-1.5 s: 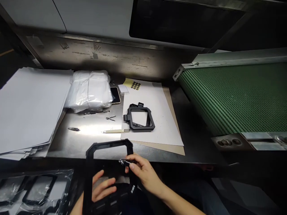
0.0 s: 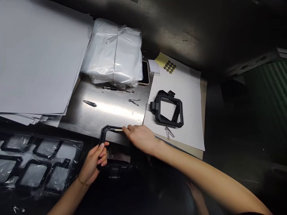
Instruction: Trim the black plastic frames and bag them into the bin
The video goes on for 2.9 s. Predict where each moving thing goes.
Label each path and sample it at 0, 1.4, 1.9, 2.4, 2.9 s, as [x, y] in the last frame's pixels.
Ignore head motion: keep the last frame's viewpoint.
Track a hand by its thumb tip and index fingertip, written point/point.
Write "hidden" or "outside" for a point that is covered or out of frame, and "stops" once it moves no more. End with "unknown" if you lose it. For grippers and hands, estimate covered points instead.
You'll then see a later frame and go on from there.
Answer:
slim beige craft knife: [123, 130] [126, 134] [125, 134] [129, 116] [125, 134]
right hand: [131, 132]/[127, 131] [128, 136]/[130, 143] [126, 136]/[128, 142] [133, 118]/[130, 115] [133, 137]/[126, 130]

